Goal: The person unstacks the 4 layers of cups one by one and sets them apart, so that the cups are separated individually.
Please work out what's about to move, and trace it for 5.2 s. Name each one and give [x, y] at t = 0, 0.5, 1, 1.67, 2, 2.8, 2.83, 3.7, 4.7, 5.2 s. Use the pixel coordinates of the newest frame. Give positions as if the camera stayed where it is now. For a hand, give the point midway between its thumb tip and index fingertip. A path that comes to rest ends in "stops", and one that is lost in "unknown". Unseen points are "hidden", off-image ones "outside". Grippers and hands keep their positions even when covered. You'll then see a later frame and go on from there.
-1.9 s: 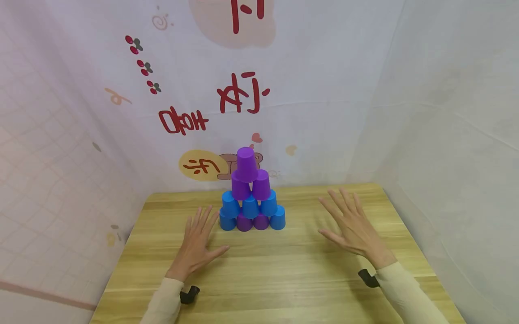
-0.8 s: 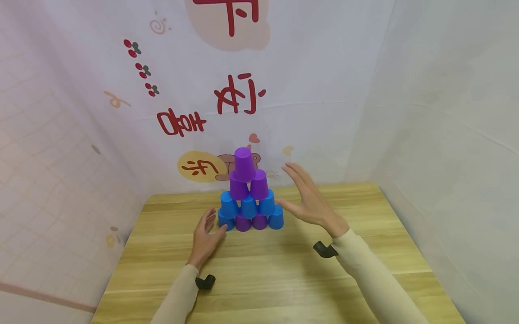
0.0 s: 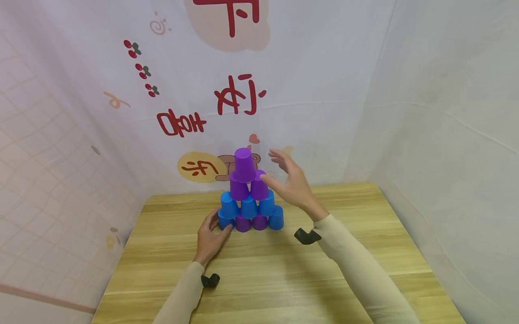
purple plastic cup: [244, 165] [244, 165] [244, 165] [244, 161] [244, 161] [253, 157] [254, 157] [300, 157] [306, 190] [309, 203]
right hand: [264, 163] [254, 156] [245, 155] [241, 155] [240, 155] [251, 150] [252, 150] [301, 150] [306, 186] [310, 199]

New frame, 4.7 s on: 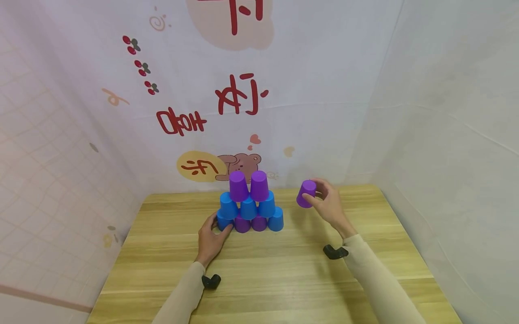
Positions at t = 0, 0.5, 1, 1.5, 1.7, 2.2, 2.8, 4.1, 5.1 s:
purple plastic cup: [307, 193] [309, 206] [310, 211] stops
right hand: [307, 189] [311, 202] [311, 208] [311, 208] [311, 207] [312, 206] [309, 191] [262, 179] [256, 180]

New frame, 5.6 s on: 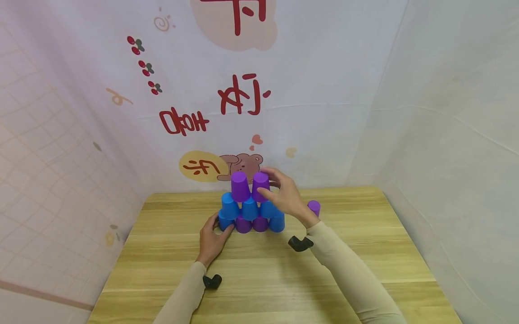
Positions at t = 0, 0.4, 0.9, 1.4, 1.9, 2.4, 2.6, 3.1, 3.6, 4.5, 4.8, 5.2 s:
purple plastic cup: [261, 186] [263, 183] [266, 178] [288, 177] [319, 177] [336, 182] [337, 185] [336, 193] [334, 202] [328, 211] stops
right hand: [258, 180] [262, 177] [266, 171] [289, 171] [322, 171] [340, 175] [341, 178] [340, 188] [337, 198] [331, 206] stops

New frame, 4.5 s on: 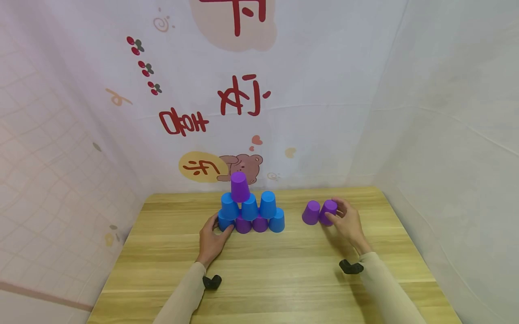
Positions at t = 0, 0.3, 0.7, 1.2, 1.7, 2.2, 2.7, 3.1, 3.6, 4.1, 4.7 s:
right hand: [331, 208] [331, 209] [330, 210] [330, 208] [331, 207] [334, 203] [331, 193] [322, 185] [297, 179] [274, 176] [251, 177]

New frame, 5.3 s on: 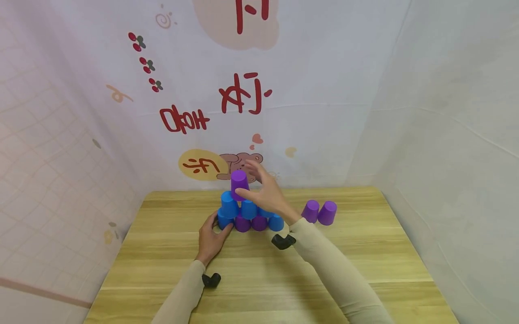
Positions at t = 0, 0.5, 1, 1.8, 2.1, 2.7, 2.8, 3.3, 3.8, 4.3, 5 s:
purple plastic cup: [239, 185] [239, 185] [239, 185] [239, 183] [239, 181] [252, 176] [255, 176] [276, 171] [305, 170] [332, 173] [354, 183]
right hand: [239, 176] [236, 178] [236, 179] [237, 175] [237, 174] [250, 168] [254, 168] [278, 164] [309, 164] [337, 166] [361, 176]

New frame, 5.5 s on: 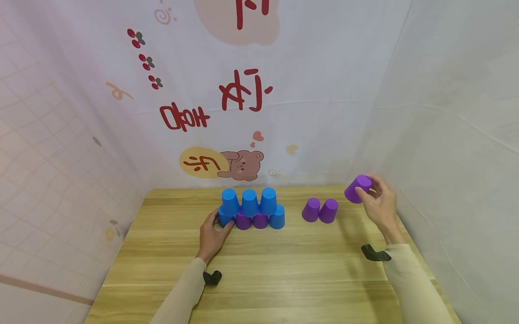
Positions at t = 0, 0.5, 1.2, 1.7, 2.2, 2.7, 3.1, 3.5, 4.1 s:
purple plastic cup: [358, 189] [355, 198] [349, 206] [347, 211] stops
right hand: [363, 182] [360, 192] [352, 201] [349, 205] [349, 208] [350, 208] [354, 205] [357, 202] [341, 187]

